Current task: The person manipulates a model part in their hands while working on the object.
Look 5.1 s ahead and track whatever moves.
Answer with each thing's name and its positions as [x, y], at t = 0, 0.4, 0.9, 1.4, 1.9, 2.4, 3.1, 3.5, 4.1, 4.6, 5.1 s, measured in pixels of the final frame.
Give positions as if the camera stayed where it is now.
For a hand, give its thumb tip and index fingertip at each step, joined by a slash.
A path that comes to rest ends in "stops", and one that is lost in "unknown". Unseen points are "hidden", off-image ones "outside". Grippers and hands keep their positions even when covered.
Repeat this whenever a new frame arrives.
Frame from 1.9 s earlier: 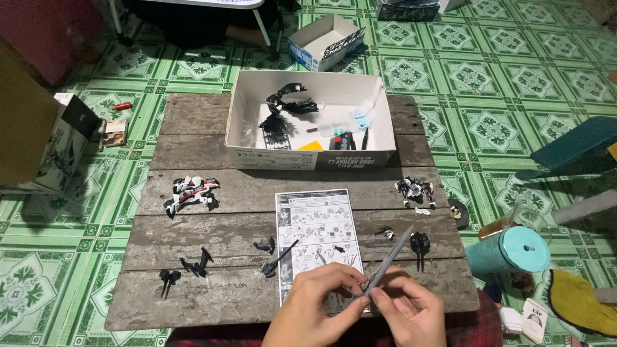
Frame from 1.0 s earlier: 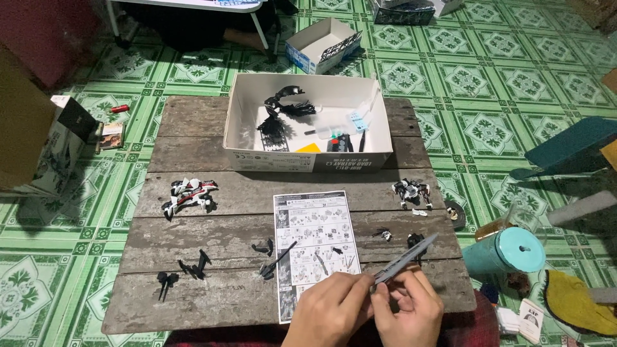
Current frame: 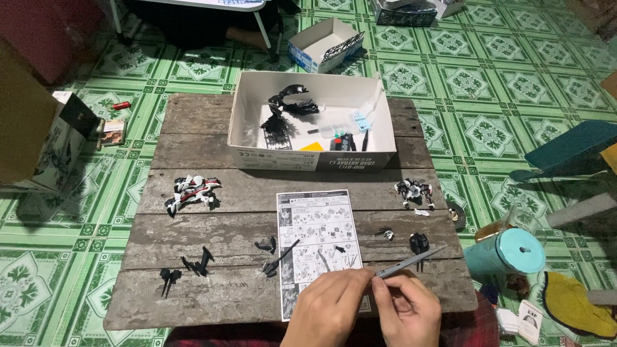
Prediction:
long gray model blade assembly: [407, 263] [400, 259] [384, 253] [391, 250] [446, 254] [431, 265] [370, 260] [364, 264] [366, 272] [361, 267] [354, 284]
long gray pointed model blade: hidden hidden hidden [350, 284] [381, 262] [338, 237] [324, 242] [346, 253] [351, 263] [322, 230] [322, 226]
short gray curved model part: hidden hidden hidden [340, 250] [330, 241] [329, 245] [326, 250] stops
left hand: [368, 287]/[370, 272] [367, 287]/[366, 273] [345, 269]/[345, 253] [338, 266]/[337, 250] [366, 280]/[361, 264] [327, 266]/[329, 241] [339, 275]/[328, 247] [352, 288]/[349, 254] [353, 295]/[357, 263] [325, 253]/[312, 228] [342, 271]/[347, 264]
right hand: [377, 280]/[376, 290] [374, 282]/[373, 291] [369, 275]/[360, 281] [383, 276]/[373, 265] [435, 282]/[438, 269] [426, 281]/[417, 270] [373, 288]/[369, 279] [370, 292]/[362, 282] [371, 296]/[361, 285] [369, 294]/[360, 279] [362, 302]/[359, 285]

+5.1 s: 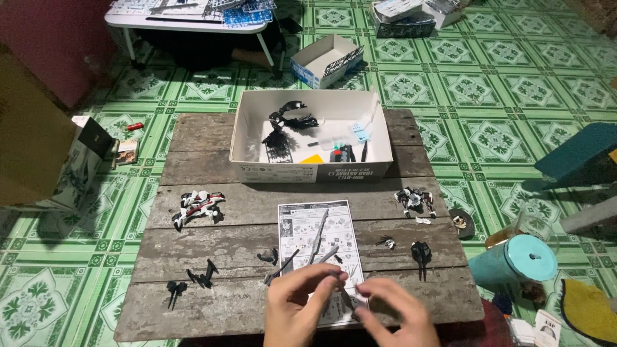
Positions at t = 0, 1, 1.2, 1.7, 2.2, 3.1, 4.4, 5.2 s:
long gray model blade assembly: [350, 292] [360, 300] [357, 297] [350, 289] [346, 294] [350, 299] [360, 294] [372, 285]
left hand: [335, 279]/[341, 272] [353, 301]/[359, 298] [350, 296]/[355, 294] [345, 285]/[347, 280] [343, 297]/[352, 273] [348, 298]/[350, 297] [351, 308]/[355, 296] [359, 296]/[357, 288]
right hand: [359, 311]/[356, 293] [362, 304]/[368, 282] [361, 305]/[367, 286] [353, 304]/[365, 273] [355, 295]/[357, 280] [356, 296]/[352, 294] [359, 299]/[361, 260] [364, 288]/[357, 277]

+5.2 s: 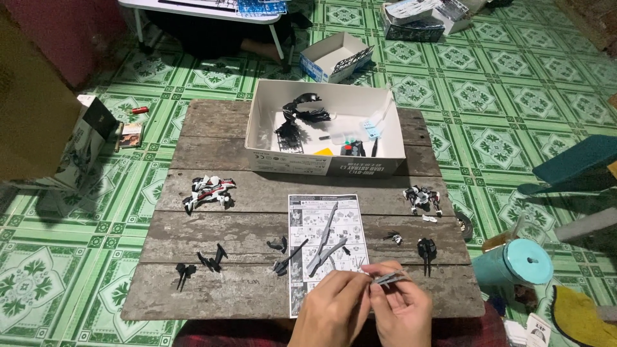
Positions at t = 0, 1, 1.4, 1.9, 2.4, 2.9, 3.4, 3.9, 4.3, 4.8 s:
long gray model blade assembly: [382, 280] [360, 280] [358, 286] [353, 281] hidden hidden hidden [339, 286] [341, 292] [351, 296]
left hand: [370, 288]/[369, 281] [349, 291]/[356, 274] [354, 289]/[352, 282] [348, 291]/[346, 291] [349, 289]/[346, 284] [348, 286]/[341, 280] [341, 289]/[339, 286] [332, 290]/[333, 281] [333, 284]/[328, 261] [355, 302]/[363, 281]
right hand: [372, 282]/[365, 271] [364, 287]/[361, 262] [359, 288]/[347, 255] [360, 288]/[343, 250] [355, 286]/[345, 250] [354, 283]/[339, 252] [356, 286]/[336, 250] [354, 293]/[347, 252] [350, 315]/[351, 272] [361, 336]/[349, 315]

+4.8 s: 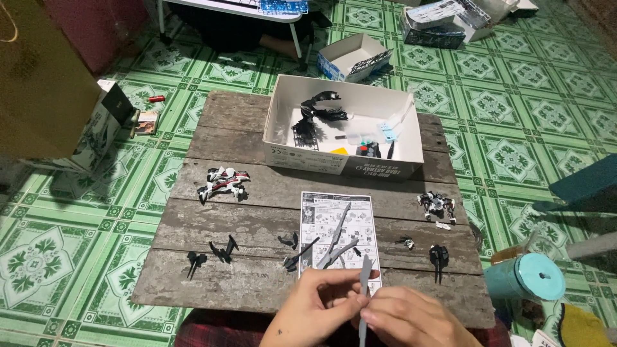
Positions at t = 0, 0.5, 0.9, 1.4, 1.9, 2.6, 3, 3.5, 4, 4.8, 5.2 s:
long gray model blade assembly: [364, 294] [356, 323] [365, 301] [369, 299] [364, 300] [355, 300] [353, 301] [350, 303] [346, 308] [346, 318] [345, 323]
left hand: [368, 300]/[376, 280] [333, 281]/[362, 278] [351, 312]/[358, 296] [356, 313]/[362, 295] [368, 309]/[374, 295] [365, 304]/[358, 273] [366, 292]/[373, 273] [362, 294]/[357, 268] [357, 302]/[353, 267] [361, 293]/[361, 271] [362, 292]/[362, 271]
right hand: [373, 334]/[364, 312] [382, 326]/[366, 309] [377, 314]/[374, 291] [377, 310]/[376, 290] [378, 308]/[372, 283] [370, 301]/[367, 279] [365, 284]/[372, 262] [355, 295]/[353, 267] [352, 304]/[342, 276] [338, 302]/[341, 284] [355, 295]/[348, 294]

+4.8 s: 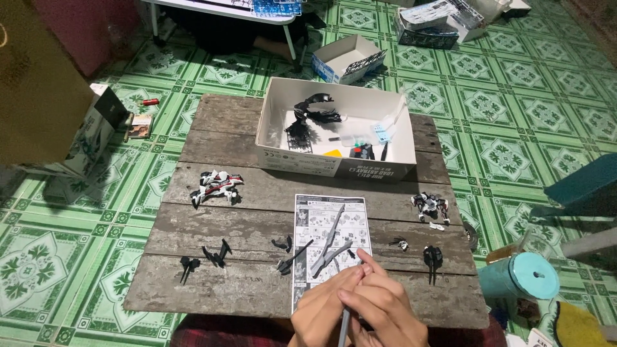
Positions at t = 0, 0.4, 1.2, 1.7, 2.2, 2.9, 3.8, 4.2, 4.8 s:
long gray model blade assembly: [345, 320] [344, 325] [346, 335] [352, 323] [349, 316] [384, 256] [385, 253] [391, 262] [387, 261]
left hand: [360, 294]/[360, 272] [361, 294]/[361, 273] [361, 301]/[366, 276] [354, 303]/[364, 283] [358, 296]/[355, 273] [349, 286]/[360, 259] [358, 278]/[359, 258] [362, 284]/[362, 266] [361, 283]/[361, 263]
right hand: [337, 304]/[339, 286] [354, 297]/[347, 295] [364, 295]/[368, 258] [343, 319]/[343, 290] [342, 305]/[335, 280] [377, 263]/[365, 257] [369, 266]/[358, 254] [371, 272]/[359, 261] [368, 267]/[356, 270]

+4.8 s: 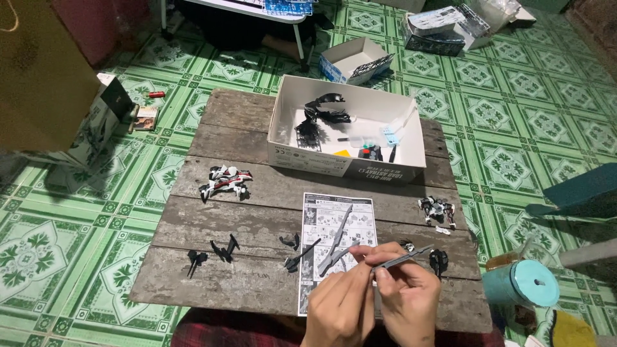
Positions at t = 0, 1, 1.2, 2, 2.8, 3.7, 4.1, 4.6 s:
long gray model blade assembly: [396, 260] hidden hidden hidden [374, 285] [360, 289] [362, 286] [368, 284]
left hand: [371, 280]/[371, 261] [366, 282]/[369, 267] [363, 283]/[364, 278] [357, 289]/[355, 283] [353, 292]/[352, 276] [352, 291]/[355, 277] [378, 286]/[373, 275] [382, 279]/[381, 278]
right hand: [377, 265]/[365, 268] [389, 297]/[375, 279] [377, 299]/[366, 275] [366, 286]/[351, 261] [392, 286]/[389, 276] [384, 291]/[382, 272] [383, 287]/[381, 285] [376, 291]/[381, 289]

